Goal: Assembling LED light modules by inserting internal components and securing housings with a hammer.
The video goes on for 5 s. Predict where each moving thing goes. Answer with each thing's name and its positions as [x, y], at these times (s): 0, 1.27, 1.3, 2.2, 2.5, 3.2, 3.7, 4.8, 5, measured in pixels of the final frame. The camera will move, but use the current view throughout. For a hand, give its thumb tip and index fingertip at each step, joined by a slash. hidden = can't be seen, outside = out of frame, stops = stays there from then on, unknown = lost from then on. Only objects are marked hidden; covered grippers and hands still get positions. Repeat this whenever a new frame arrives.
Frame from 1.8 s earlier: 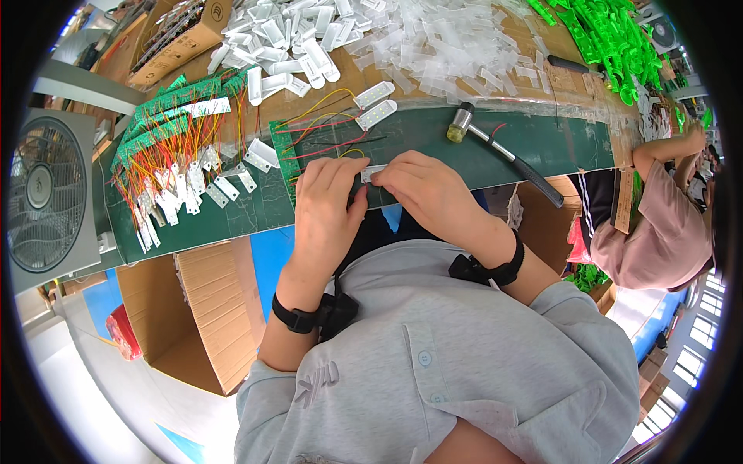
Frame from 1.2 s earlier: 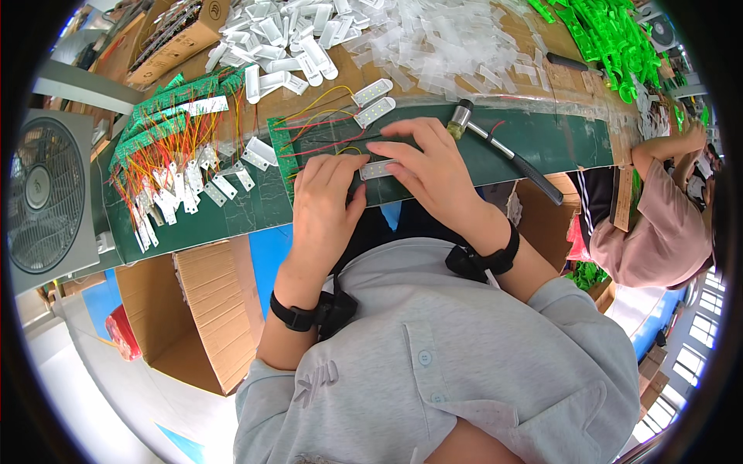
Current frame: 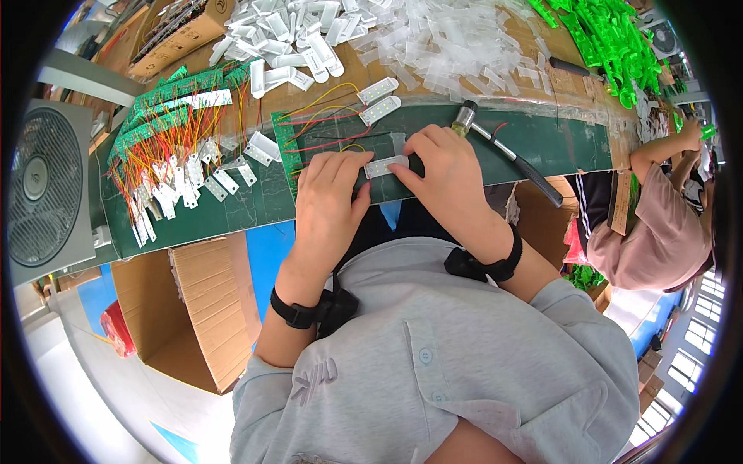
small hammer with black grip: [503, 147] [503, 147] [503, 147] [503, 147] [503, 147] [491, 137] [452, 199] [401, 189] [441, 173]
translucent plastic cover: [387, 167] [383, 202] [384, 202] [386, 178] stops
left hand: [363, 186]/[370, 155] [353, 174]/[359, 160] [356, 176]/[362, 162] [365, 192]/[371, 164] [365, 195]/[372, 165] [367, 195]/[372, 176] [367, 194]/[373, 175] [366, 195]/[358, 142] [365, 196]/[372, 155]
right hand: [402, 166]/[407, 150] [396, 211]/[386, 190] [395, 211]/[386, 189] [402, 186]/[402, 175] [400, 185]/[401, 172] [473, 145]/[479, 125] [429, 195]/[423, 180] [412, 198]/[396, 165] [438, 182]/[425, 148]

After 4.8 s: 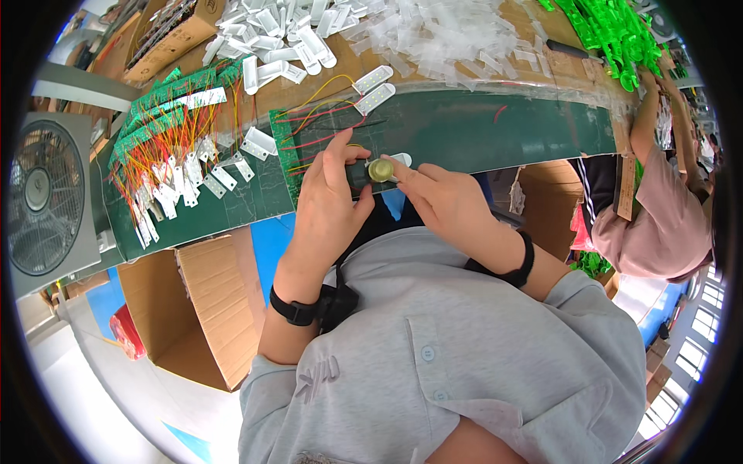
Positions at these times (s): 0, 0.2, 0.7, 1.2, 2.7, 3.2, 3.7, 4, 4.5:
small hammer with black grip: [397, 177] [437, 159] [497, 129] stops
white LED housing: [392, 164] [387, 165] [393, 164] [407, 199] [375, 202] stops
white LED housing: [375, 99] [375, 99] [375, 99] [369, 102] [377, 140] [375, 142] stops
translucent plastic cover: hidden hidden hidden [376, 115] [375, 158] [376, 141] stops
left hand: [364, 185]/[351, 132] [362, 186]/[367, 144] [389, 193]/[408, 162] [397, 195]/[406, 183] [357, 166]/[360, 137] stops
right hand: [410, 186]/[391, 153] [435, 168]/[420, 135] [475, 87]/[475, 80] [410, 106]/[404, 93] [394, 165]/[387, 148] [390, 135]/[381, 112] [393, 140]/[385, 132] [395, 145]/[387, 138] [392, 148]/[386, 137]

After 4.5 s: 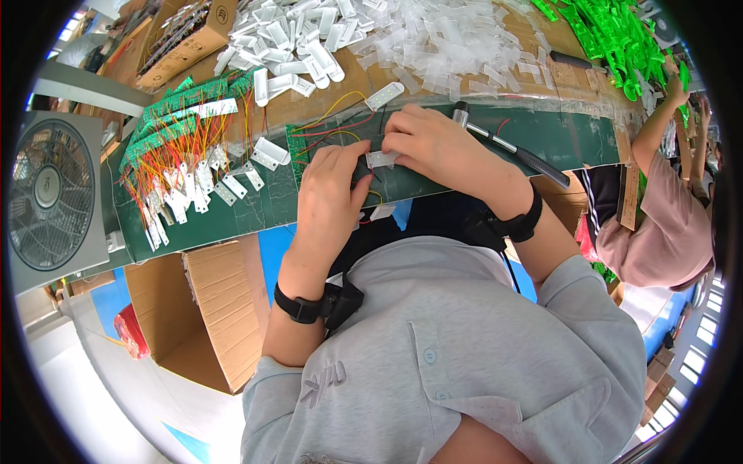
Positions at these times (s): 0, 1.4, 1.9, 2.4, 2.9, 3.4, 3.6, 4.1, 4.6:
small hammer with black grip: [502, 143] [489, 141] [445, 165] [448, 142] [426, 138] [494, 128] [521, 126] stops
white LED housing: [382, 159] [390, 156] [387, 156] [387, 156] [387, 157] [388, 157] [388, 166] [378, 208] [378, 208]
translucent plastic cover: [382, 159] [389, 157] [387, 156] [386, 156] [385, 157] [386, 158] [386, 167] [375, 206] [375, 206]
left hand: [364, 178]/[366, 145] [366, 178]/[370, 158] [366, 178]/[370, 158] [367, 177]/[364, 149] [367, 178]/[357, 137] [371, 179]/[373, 155] [373, 182]/[373, 163] [375, 184]/[360, 185] [362, 173]/[353, 171]
right hand: [399, 160]/[393, 150] [474, 135]/[472, 122] [423, 156]/[425, 146] [437, 152]/[436, 135] [430, 142]/[425, 111] [460, 84]/[448, 68] [437, 81]/[432, 68] [442, 85]/[451, 66] [393, 129]/[403, 120]

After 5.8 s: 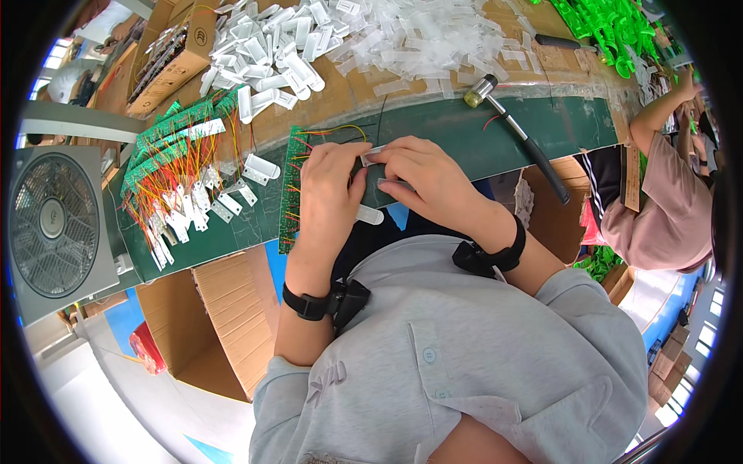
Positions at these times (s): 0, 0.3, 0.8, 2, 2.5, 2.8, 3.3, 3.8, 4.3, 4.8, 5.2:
small hammer with black grip: [511, 122] [511, 122] [511, 122] [511, 122] [465, 107] [406, 152] [422, 120] [412, 138] [477, 154] stops
right hand: [383, 190]/[388, 175] [383, 183]/[386, 170] [392, 143]/[389, 131] [424, 128]/[422, 110] [471, 114]/[470, 101] [420, 155]/[416, 143] [439, 130]/[434, 115] [422, 146]/[414, 128] [401, 155]/[389, 137] stops

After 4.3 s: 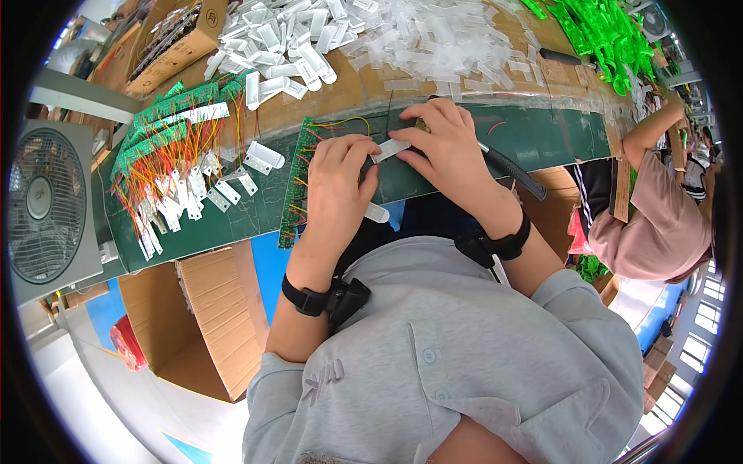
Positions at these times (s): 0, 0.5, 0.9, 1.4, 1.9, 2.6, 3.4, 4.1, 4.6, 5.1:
small hammer with black grip: [485, 151] [485, 151] [485, 151] [485, 151] [435, 139] [425, 152] [408, 157] [401, 156] [438, 126] [420, 153]
right hand: [406, 154]/[397, 135] [403, 152]/[397, 139] [403, 150]/[396, 139] [421, 139]/[420, 118] [440, 145]/[443, 136] [438, 155]/[429, 130] [419, 170]/[404, 142] [412, 168]/[396, 137] [443, 138]/[435, 112] [420, 165]/[409, 135]

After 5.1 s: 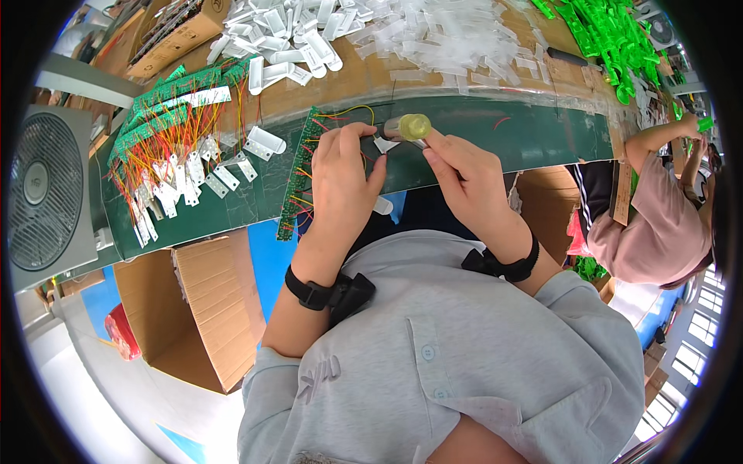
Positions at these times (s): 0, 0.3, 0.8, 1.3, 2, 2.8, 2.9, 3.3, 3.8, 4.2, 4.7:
small hammer with black grip: [424, 143] [479, 123] [498, 134] stops
green circuit board strip with wires: [297, 173] [297, 173] [297, 173] [297, 160] [263, 189] [381, 181] [364, 161] [324, 110] outside outside outside
white LED housing: hidden hidden hidden [331, 219] [316, 221] hidden hidden hidden hidden hidden hidden
white LED housing: [382, 205] [382, 205] [382, 205] [382, 205] [362, 202] hidden hidden hidden hidden hidden hidden
white LED housing: [387, 142] [396, 137] [392, 142] [386, 150] [353, 169] hidden hidden hidden hidden hidden hidden
left hand: [378, 160]/[368, 132] [379, 150]/[374, 137] [369, 148]/[371, 135] [289, 185]/[278, 185] [257, 215]/[245, 216] [352, 193]/[344, 189] [348, 186]/[338, 178] [252, 195]/[264, 185] [210, 298]/[210, 295] [221, 292]/[223, 290] [225, 299]/[226, 296]
right hand: [423, 155]/[412, 124] [468, 126]/[468, 110] [389, 102]/[401, 96] [392, 103]/[400, 99] [401, 128]/[401, 124] [457, 136]/[470, 123] [412, 181]/[421, 176] [309, 126]/[295, 115] outside [193, 75]/[196, 64] [204, 87]/[201, 63]

